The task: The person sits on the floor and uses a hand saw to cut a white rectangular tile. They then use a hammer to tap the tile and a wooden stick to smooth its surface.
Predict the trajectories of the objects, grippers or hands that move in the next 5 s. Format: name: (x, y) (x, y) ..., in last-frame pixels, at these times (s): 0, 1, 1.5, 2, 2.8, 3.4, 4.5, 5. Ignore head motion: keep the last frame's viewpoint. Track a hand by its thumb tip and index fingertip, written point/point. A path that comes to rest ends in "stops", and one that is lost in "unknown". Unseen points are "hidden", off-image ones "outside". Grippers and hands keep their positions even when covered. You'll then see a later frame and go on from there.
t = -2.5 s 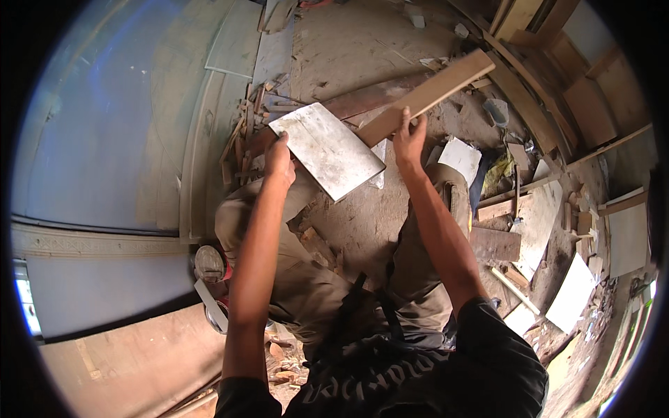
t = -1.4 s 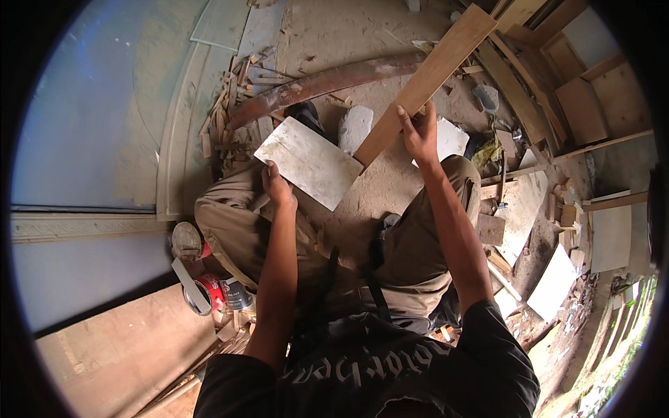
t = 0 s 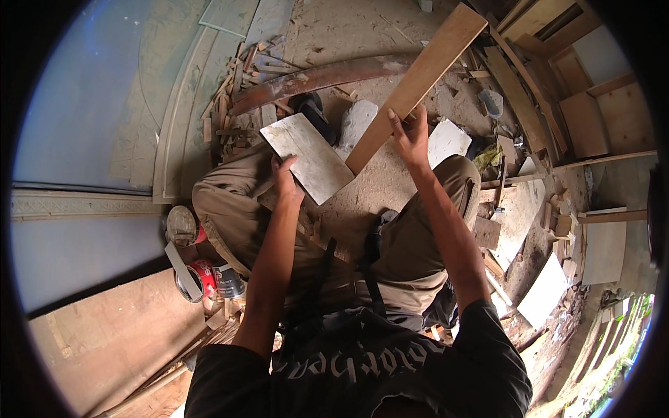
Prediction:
white rectangular tile: (307, 158) (314, 161) (318, 152) (318, 130) (312, 122) (304, 114) (323, 136) (359, 101)
long thin wooden plank: (416, 87) (404, 125) (414, 120) (428, 106) (417, 118) (412, 120) (431, 107) (478, 109)
left hand: (296, 154)/(291, 144) (308, 160)/(302, 138) (318, 149)/(305, 123) (328, 141)/(300, 107) (329, 120)/(294, 95) (317, 113)/(287, 87) (304, 139)/(307, 116) (328, 100)/(345, 90)
right hand: (393, 113)/(404, 101) (398, 123)/(402, 120) (410, 117)/(414, 117) (423, 107)/(418, 108) (420, 112)/(417, 115) (419, 113)/(414, 114) (423, 107)/(419, 106) (482, 109)/(468, 103)

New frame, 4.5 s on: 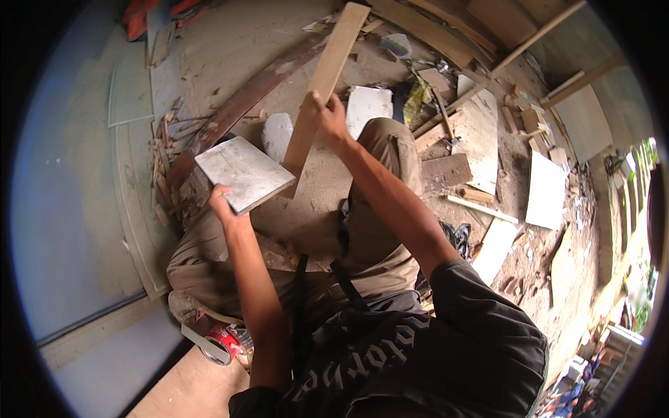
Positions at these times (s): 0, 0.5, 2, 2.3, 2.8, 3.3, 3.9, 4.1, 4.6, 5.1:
white rectangular tile: (245, 173) (251, 128) (328, 111) (340, 108) (345, 109) (314, 116) (286, 110) (254, 129) (251, 157) (268, 155)
long thin wooden plank: (323, 89) (357, 66) (453, 172) stops
shorter thick wooden plank: (435, 135) (435, 135) (435, 135) (447, 130) (444, 167) (423, 183) (451, 68) (395, 47) (365, 97) (368, 102)
left hand: (228, 187)/(223, 164) (223, 145)/(234, 126) (315, 116)/(320, 114) (328, 110)/(332, 108) (334, 110)/(340, 108) (303, 122)/(310, 117) (269, 136)/(274, 115) (238, 155)/(239, 131) (245, 175)/(241, 159) (260, 168)/(255, 152)
right hand: (314, 94)/(313, 94) (363, 63)/(349, 66) (402, 140)/(421, 150) (419, 138)/(416, 146) (417, 202)/(430, 197) (406, 218)/(413, 217) (406, 120)/(410, 91) (354, 109)/(360, 76) (320, 164)/(315, 127) (331, 168)/(322, 139)

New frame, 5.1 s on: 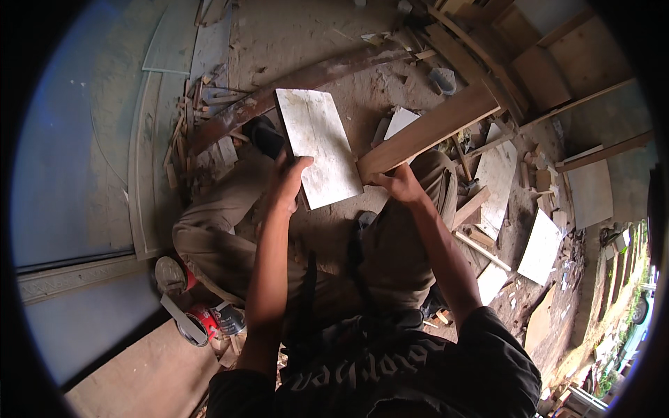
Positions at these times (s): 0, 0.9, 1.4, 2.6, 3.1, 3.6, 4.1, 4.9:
white rectangular tile: (319, 147) (312, 146) (313, 148) (299, 152) (297, 164) (283, 173) (267, 189) (252, 180)
shorter thick wooden plank: (430, 130) (428, 130) (421, 130) (392, 115) (394, 110) (366, 106) (353, 99) (363, 100)
left hand: (309, 158)/(305, 140) (302, 153)/(295, 137) (302, 150)/(298, 136) (318, 168)/(288, 160) (315, 192)/(298, 176) (308, 157)/(320, 151) (300, 166)/(312, 158) (270, 174)/(286, 166)
right hand: (375, 178)/(373, 148) (376, 171)/(373, 154) (376, 169)/(373, 154) (351, 147)/(353, 144) (352, 141)/(350, 135) (331, 151)/(329, 147) (323, 156)/(324, 152) (329, 156)/(328, 154)

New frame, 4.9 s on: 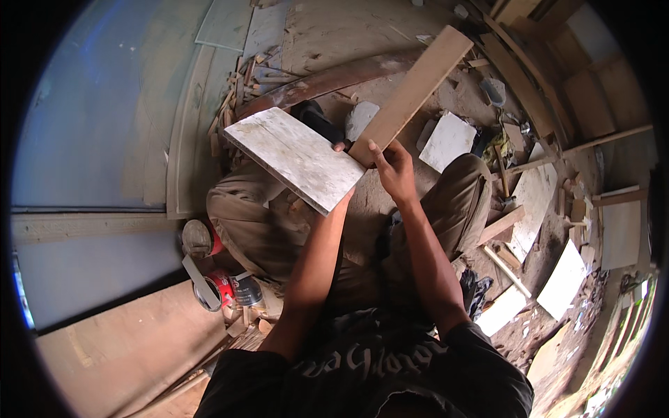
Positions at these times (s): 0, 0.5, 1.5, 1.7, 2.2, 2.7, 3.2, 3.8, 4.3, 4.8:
white rectangular tile: (294, 158) (296, 152) (290, 141) (297, 141) (298, 152) (288, 151) (314, 151) (318, 143) (304, 138) (310, 146)
shorter thick wooden plank: (411, 96) (410, 99) (412, 104) (414, 106) (404, 113) (398, 106) (389, 145) (389, 145) (383, 146) (396, 154)
left hand: (312, 155)/(329, 150) (323, 143)/(339, 150) (327, 150)/(344, 140) (332, 148)/(347, 151) (336, 147)/(340, 151) (319, 150)/(322, 155) (331, 164)/(330, 161) (309, 156)/(328, 151) (314, 154)/(324, 160) (325, 161)/(337, 153)
right hand: (372, 145)/(371, 144) (371, 146)/(371, 146) (357, 157)/(371, 139) (355, 161)/(371, 143) (350, 161)/(364, 144) (344, 159)/(356, 143) (353, 174)/(356, 171) (377, 163)/(370, 164) (368, 164)/(364, 166) (386, 168)/(381, 174)

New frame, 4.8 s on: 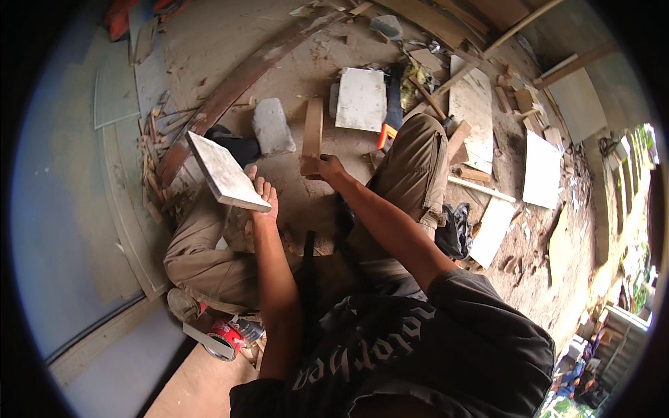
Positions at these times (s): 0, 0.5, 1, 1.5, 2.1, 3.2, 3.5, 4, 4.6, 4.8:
white rectangular tile: (227, 172) (241, 160) (251, 149) (264, 134) (268, 146) (264, 152) stops
shorter thick wooden plank: (311, 136) (321, 184) stops
left hand: (246, 179)/(254, 164) (253, 173)/(268, 160) (243, 173)/(248, 176) (300, 147)/(282, 122) (245, 156)/(231, 146) (237, 158)/(219, 154) (239, 159)/(224, 155) (237, 158)/(225, 155) (238, 160)/(226, 159) (236, 161)/(220, 156)
right hand: (309, 154)/(309, 160) (293, 153)/(294, 154) (295, 153)/(291, 144) (313, 141)/(307, 136) stops

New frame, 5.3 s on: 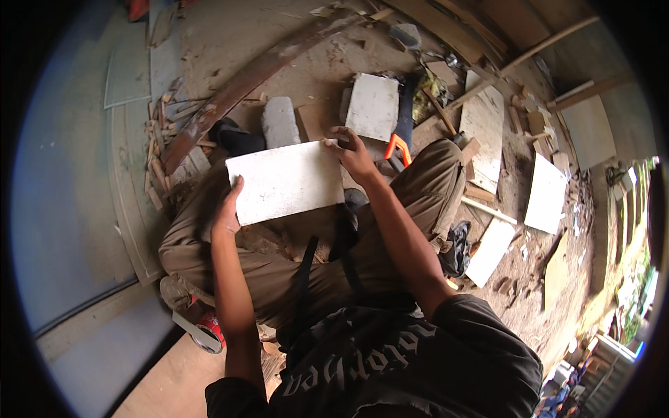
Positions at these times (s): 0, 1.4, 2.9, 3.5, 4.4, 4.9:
white rectangular tile: (285, 182) (301, 143) (247, 134) (273, 147) (267, 140) (262, 138)
wooden-handled hammer: (442, 115) (441, 116) (357, 143) (343, 132) (331, 164) (306, 186)
left hand: (239, 177)/(251, 176) (269, 163)/(273, 157) (232, 189)/(236, 163) (282, 227)/(274, 203) (262, 214)/(249, 198) (261, 218)/(247, 205)
right hand: (331, 142)/(334, 134) (420, 112)/(438, 106) (396, 74)/(396, 103) (385, 65)/(385, 82) (381, 92)/(380, 116) (348, 100)/(355, 122)

